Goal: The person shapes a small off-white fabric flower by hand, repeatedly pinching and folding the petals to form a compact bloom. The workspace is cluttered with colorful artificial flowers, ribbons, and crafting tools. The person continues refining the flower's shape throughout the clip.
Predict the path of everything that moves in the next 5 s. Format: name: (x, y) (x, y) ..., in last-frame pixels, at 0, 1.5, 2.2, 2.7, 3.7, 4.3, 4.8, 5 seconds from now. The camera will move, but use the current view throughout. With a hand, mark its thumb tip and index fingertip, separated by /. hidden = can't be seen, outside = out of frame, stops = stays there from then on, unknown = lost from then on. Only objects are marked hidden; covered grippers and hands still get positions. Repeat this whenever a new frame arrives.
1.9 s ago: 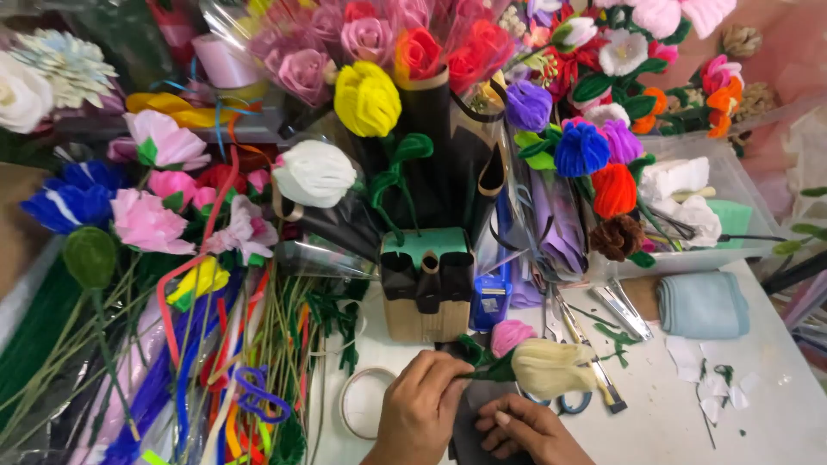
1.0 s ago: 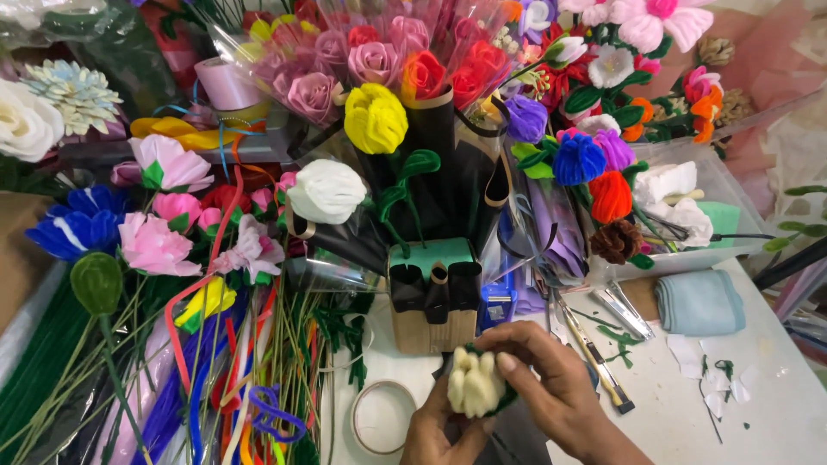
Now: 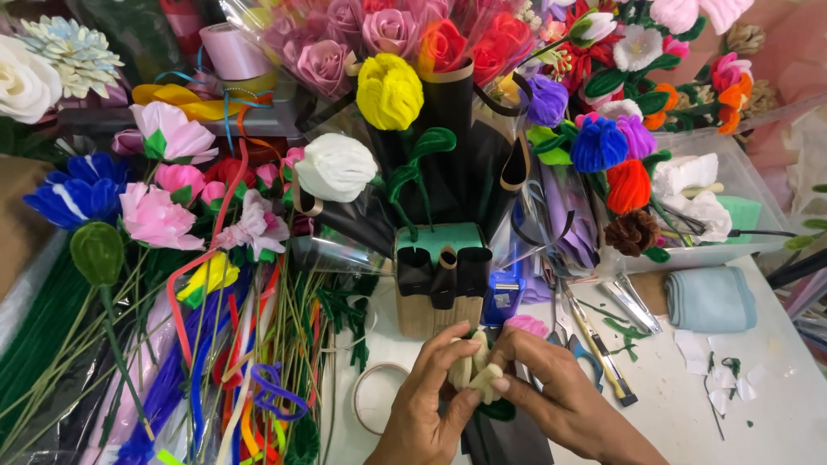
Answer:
cream pipe-cleaner tulip with green stem: (476, 369) (461, 364) (458, 365) (457, 382) (467, 370) stops
left hand: (478, 386)/(480, 343) (463, 370)/(466, 374) (462, 372)/(464, 385) (458, 375)/(454, 402) (451, 368)/(466, 364) (461, 372)/(460, 380) (461, 380)/(460, 387) (461, 381)/(461, 390)
right hand: (493, 374)/(497, 379) (480, 382)/(490, 392) (470, 390)/(483, 394) (471, 398)/(485, 406) (477, 380)/(491, 391) (476, 376)/(499, 386) (476, 380)/(498, 388) (478, 381)/(498, 393)

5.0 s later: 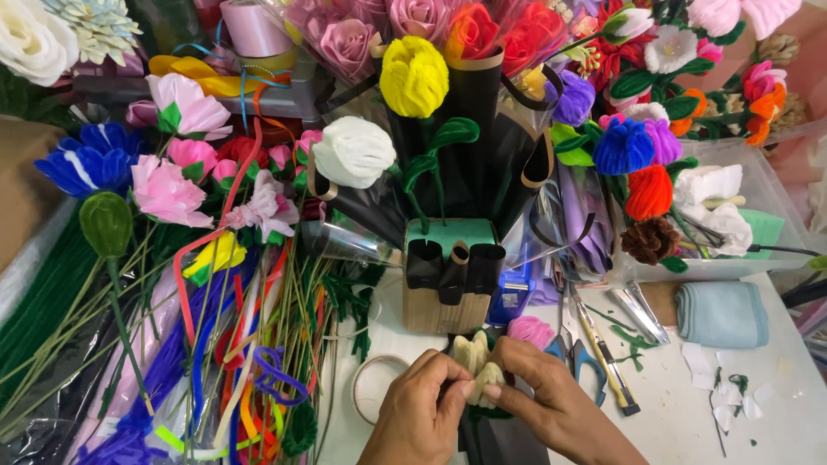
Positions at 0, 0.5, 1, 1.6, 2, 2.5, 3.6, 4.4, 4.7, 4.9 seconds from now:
left hand: (465, 379)/(464, 388) (469, 376)/(467, 390) (484, 387)/(468, 395) (473, 379)/(469, 387) (493, 398)/(469, 394) (483, 389)/(471, 395) (491, 401)/(469, 393) (478, 382)/(468, 390) (475, 377)/(481, 380) (476, 379)/(474, 395)

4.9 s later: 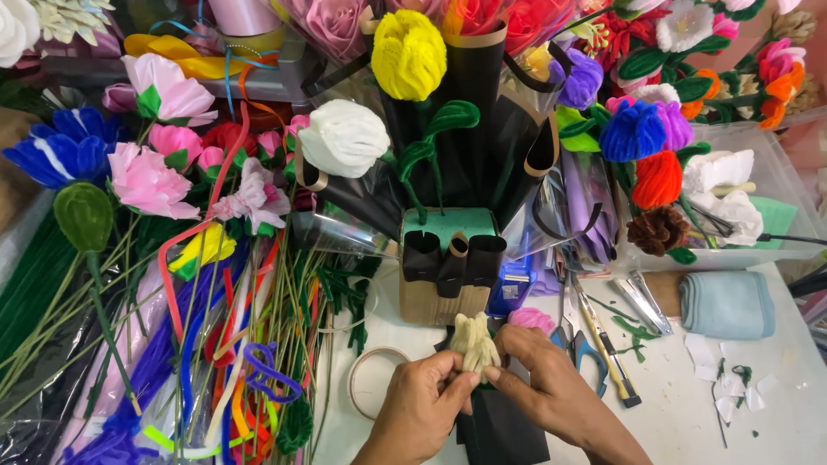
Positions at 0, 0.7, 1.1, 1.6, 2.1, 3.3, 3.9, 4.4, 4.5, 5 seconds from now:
left hand: (475, 373)/(473, 389) (478, 374)/(466, 376) (478, 376)/(466, 374) (484, 379)/(462, 391) (481, 375)/(453, 391) (483, 396)/(470, 394) (476, 384)/(479, 383) (479, 380)/(473, 379) (483, 377)/(467, 379) (475, 379)/(472, 374)
right hand: (484, 366)/(503, 375) (492, 376)/(507, 373) (488, 376)/(506, 375) (494, 371)/(504, 371) (493, 369)/(505, 368) (493, 375)/(488, 376) (494, 371)/(491, 378) (490, 366)/(479, 363) (486, 367)/(490, 372) (490, 364)/(488, 366)

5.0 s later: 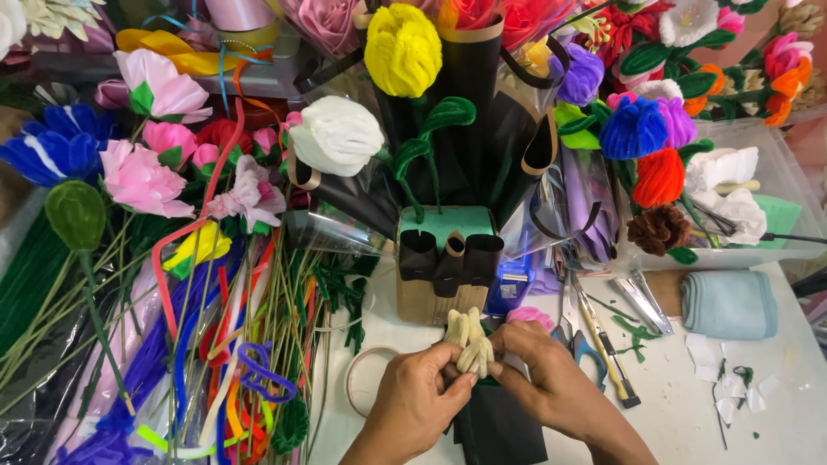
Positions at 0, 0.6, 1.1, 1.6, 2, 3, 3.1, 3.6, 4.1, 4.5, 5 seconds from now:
cream pipe-cleaner tulip with green stem: (469, 344) (470, 345) (466, 342) (464, 338) (467, 331) (462, 351) (460, 349) (460, 312) (498, 251) (504, 229) (502, 241)
left hand: (472, 378)/(469, 374) (479, 375)/(460, 379) (467, 374)/(458, 378) (467, 370)/(459, 374) (471, 364)/(460, 357) (461, 390)/(455, 388) (463, 388)/(454, 387) (462, 348)/(446, 344) (490, 292)/(480, 292) (494, 268)/(489, 264) (494, 282)/(486, 272)
right hand: (487, 364)/(485, 366) (473, 368)/(492, 372) (481, 363)/(498, 367) (471, 361)/(492, 363) (475, 354)/(497, 360) (478, 375)/(484, 380) (479, 373)/(482, 377) (486, 338)/(490, 350) (520, 274)/(522, 288) (518, 255)/(523, 268) (516, 250)/(507, 254)

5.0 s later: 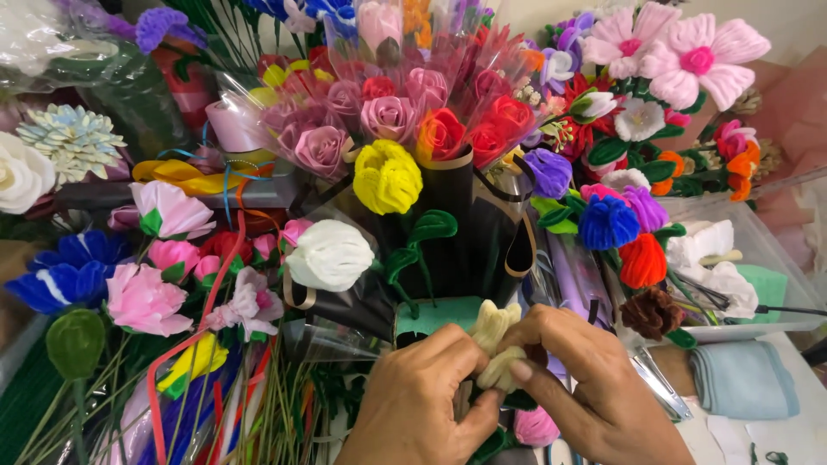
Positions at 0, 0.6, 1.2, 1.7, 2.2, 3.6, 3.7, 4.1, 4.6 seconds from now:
cream pipe-cleaner tulip with green stem: (499, 347) (496, 347) (492, 365) (497, 392) (497, 390) (516, 353) (517, 354) (512, 360) (506, 348)
left hand: (496, 389)/(487, 379) (503, 388)/(494, 377) (491, 358)/(491, 379) (496, 369)/(489, 391) (498, 364)/(487, 389) (500, 349)/(515, 337) (497, 350)/(522, 337) (496, 356)/(515, 340) (491, 360)/(511, 322)
right hand: (513, 360)/(505, 362) (520, 369)/(520, 373) (511, 371)/(527, 391) (516, 378)/(526, 398) (519, 371)/(519, 387) (529, 359)/(537, 376) (530, 360)/(546, 382) (523, 364)/(540, 386) (522, 358)/(528, 375)

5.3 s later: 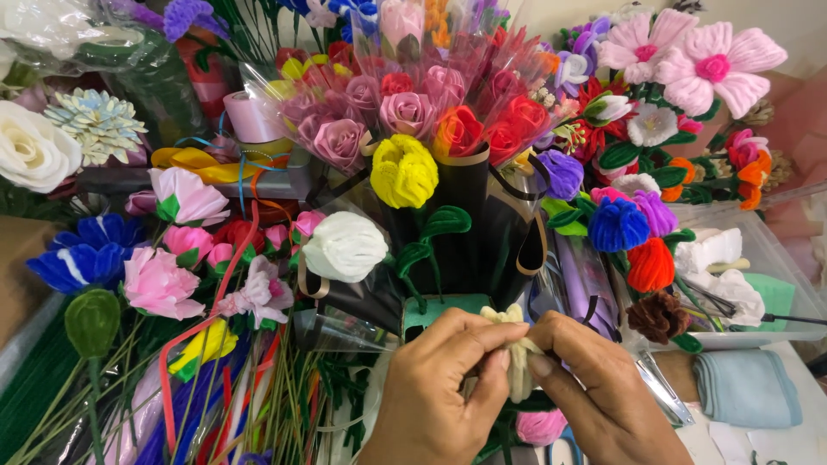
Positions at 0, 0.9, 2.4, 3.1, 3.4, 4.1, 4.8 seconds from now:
cream pipe-cleaner tulip with green stem: (516, 353) (515, 358) (512, 359) (503, 374) (509, 368) (510, 351) (521, 340)
left hand: (500, 348)/(524, 323) (507, 357)/(517, 318) (506, 338)/(497, 306) (502, 333)/(492, 309) (505, 335)/(494, 314) (519, 347)/(494, 311) (484, 364)/(500, 282)
right hand: (531, 357)/(528, 373) (531, 368)/(518, 337) (533, 345)/(521, 351) (521, 359)/(529, 371) (513, 369)/(525, 369) (505, 369)/(522, 379) (544, 361)/(527, 371)

